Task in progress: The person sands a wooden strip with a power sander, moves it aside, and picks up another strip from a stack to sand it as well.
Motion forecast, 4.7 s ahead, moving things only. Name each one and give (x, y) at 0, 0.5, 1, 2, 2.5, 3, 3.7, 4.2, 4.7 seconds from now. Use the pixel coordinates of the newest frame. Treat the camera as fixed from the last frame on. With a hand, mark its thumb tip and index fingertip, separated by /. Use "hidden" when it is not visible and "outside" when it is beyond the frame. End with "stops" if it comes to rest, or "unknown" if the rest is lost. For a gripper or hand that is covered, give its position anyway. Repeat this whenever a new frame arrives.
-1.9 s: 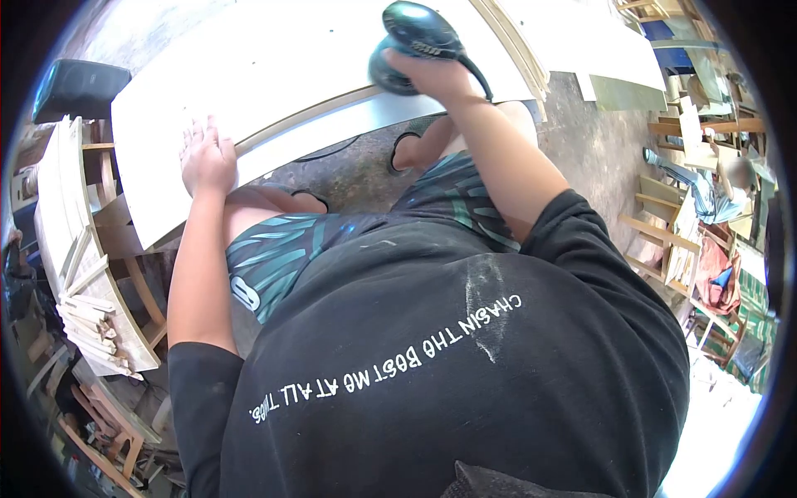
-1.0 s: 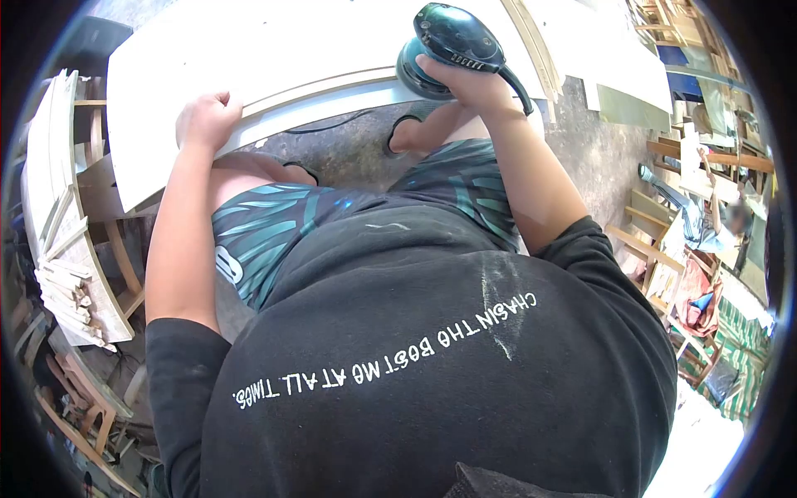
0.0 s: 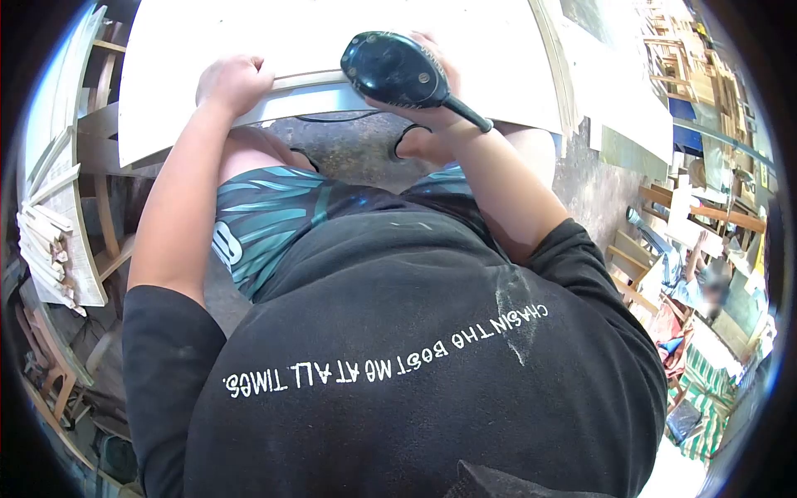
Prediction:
teal and black power sander: (391, 70) (472, 91) (486, 105) (502, 100) (497, 102) (492, 104) (480, 94) stops
grooved wooden strip: (319, 77) (328, 72) (335, 51) (283, 8) outside outside (120, 248) (39, 177) hidden
left hand: (270, 66)/(262, 75) (270, 63)/(260, 70) (351, 62)/(319, 48) (299, 68)/outside (315, 58)/(296, 35) (283, 79)/(274, 67) (113, 235)/(92, 224) (19, 212)/(18, 221) (484, 91)/(472, 48)
right hand: (366, 95)/(377, 50) (438, 101)/(454, 78) (455, 110)/(468, 86) (479, 102)/(497, 74) (471, 106)/(488, 78) (465, 109)/(485, 80) (463, 95)/(478, 75) (452, 96)/(478, 63) (448, 104)/(484, 68)

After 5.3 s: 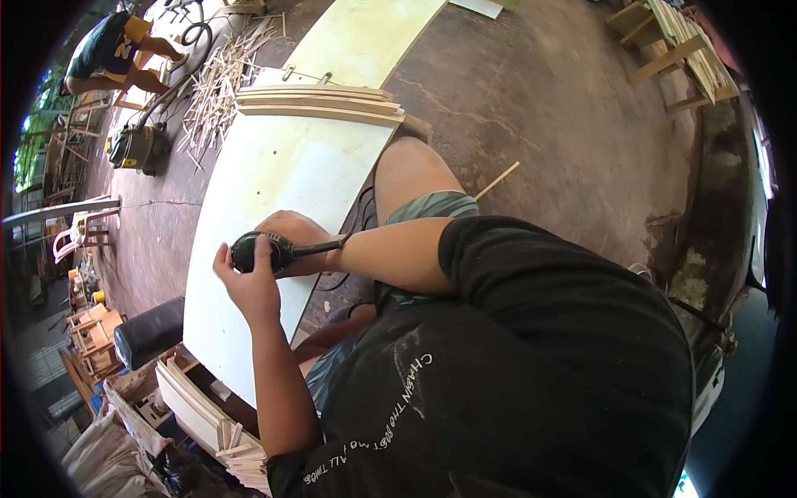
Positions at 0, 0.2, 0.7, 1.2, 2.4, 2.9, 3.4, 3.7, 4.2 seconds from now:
teal and black power sander: (264, 253) (257, 238) (251, 256) (246, 260) (238, 261) (238, 262) (244, 266) stops
bundle of wooden strips: (316, 97) (316, 97) (316, 97) (300, 97) (299, 105) (309, 93) (363, 1) (405, 2) outside
left hand: (257, 238)/(237, 243) (271, 226)/(241, 220) (239, 253)/(223, 244) (236, 253)/(220, 245) (223, 259)/(210, 252) (223, 253)/(210, 246) (225, 254)/(215, 253) (223, 254)/(219, 255) (224, 254)/(221, 256)
right hand: (268, 271)/(258, 247) (261, 271)/(255, 248) (312, 163)/(304, 136) (352, 97)/(353, 87) (357, 121)/(350, 92) (370, 115)/(371, 93) (404, 46)/(421, 40) (417, 37)/(437, 34) (409, 47)/(428, 30)

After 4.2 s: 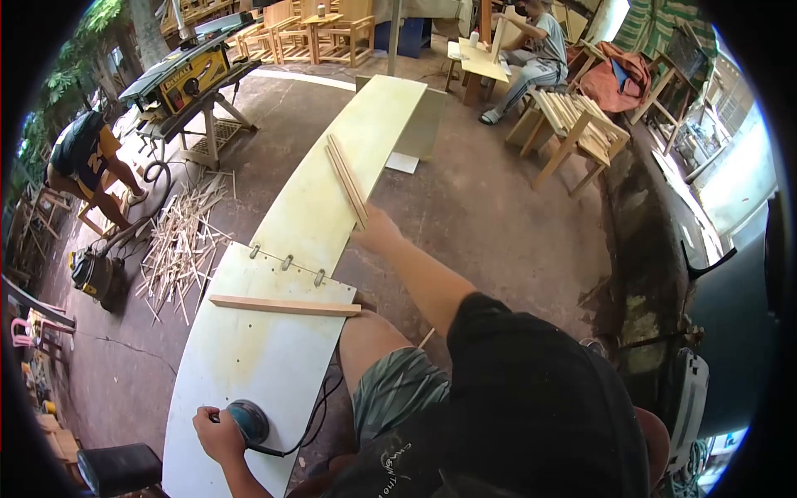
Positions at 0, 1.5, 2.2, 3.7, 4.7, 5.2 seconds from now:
grooved wooden strip: (285, 306) (285, 306) (272, 310) (427, 224) (273, 440) (282, 412)
bundle of wooden strips: (347, 182) (334, 166) (329, 179) stops
left hand: (220, 413)/(216, 414) (220, 414)/(215, 414) (219, 412)/(215, 412) (221, 414)/(217, 415) (223, 457)/(198, 447) (292, 474)/(308, 475)
right hand: (355, 232)/(367, 213) (341, 219)/(338, 211) (311, 309)/(311, 286) (426, 227)/(414, 229) (340, 421)/(336, 413) (295, 358)/(268, 334)

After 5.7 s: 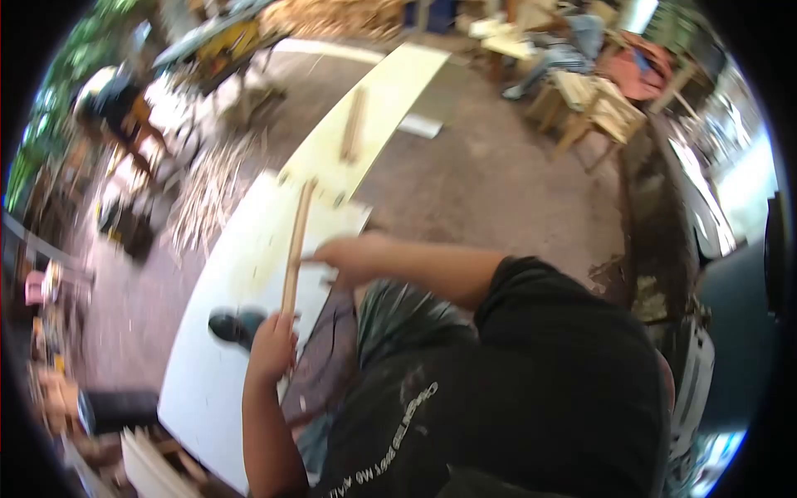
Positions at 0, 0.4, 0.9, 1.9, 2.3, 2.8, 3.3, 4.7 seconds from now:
teal and black power sander: (237, 327) (237, 327) (237, 327) (237, 327) (237, 327) (237, 327) (235, 336) (287, 320)
grooved wooden strip: (294, 264) (301, 247) (302, 250) (305, 234) (283, 279) (217, 382) (236, 377) (248, 397)
left hand: (284, 314)/(298, 321) (287, 303)/(301, 310) (289, 307)/(301, 312) (295, 302)/(299, 310) (290, 355)/(293, 358) (243, 416)/(236, 412) (248, 402)/(237, 399) (267, 402)/(249, 408)
right hand: (330, 285)/(298, 262) (340, 228)/(314, 193) (339, 229)/(316, 194) (317, 221)/(310, 200) (295, 265)/(284, 249) (271, 370)/(262, 340) (237, 355)/(227, 336) (290, 343)/(284, 319)

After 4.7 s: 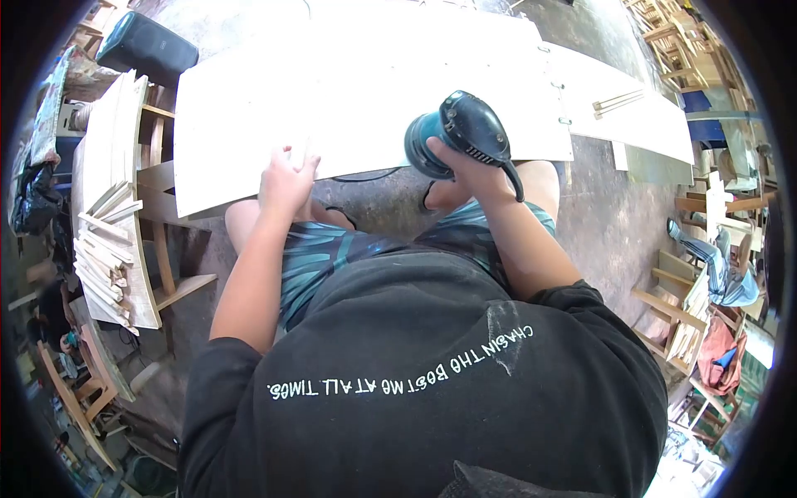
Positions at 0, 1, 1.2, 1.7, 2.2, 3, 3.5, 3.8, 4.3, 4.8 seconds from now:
teal and black power sander: (456, 134) (494, 121) (475, 111) (474, 108) (444, 97) (415, 102) (410, 102) (434, 96) (400, 103) (339, 111)
grooved wooden strip: (303, 139) (313, 144) (307, 146) (310, 147) (319, 148) (315, 146) (319, 147) (321, 145) (332, 142) (319, 149)
left hand: (316, 163)/(287, 148) (320, 152)/(304, 136) (313, 151)/(296, 132) (292, 157)/(270, 151) (298, 154)/(283, 147) (299, 154)/(297, 134) stops
right hand: (428, 152)/(441, 127) (462, 126)/(479, 106) (444, 121)/(463, 99) (442, 112)/(460, 92) (416, 111)/(430, 91) (387, 121)/(404, 97) (383, 122)/(404, 96) (402, 107)/(416, 92) (376, 115)/(387, 97) (327, 125)/(336, 101)

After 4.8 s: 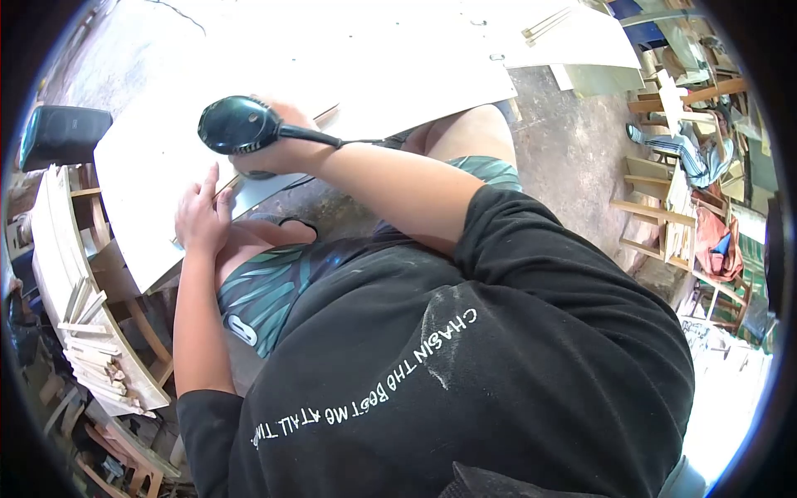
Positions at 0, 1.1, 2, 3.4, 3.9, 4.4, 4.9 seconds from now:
teal and black power sander: (244, 132) (355, 66) (326, 80) (288, 104) (244, 134) (233, 140) (227, 150)
left hand: (228, 190)/(216, 166) (226, 191)/(215, 169) (225, 191)/(214, 169) (228, 193)/(214, 171) (229, 192)/(212, 171) (230, 194)/(214, 176) (228, 191)/(214, 183)
right hand: (236, 153)/(238, 122) (324, 95)/(335, 70) (309, 103)/(318, 74) (270, 132)/(276, 118) (233, 158)/(236, 142) (226, 172)/(227, 143) (223, 175)/(222, 153)

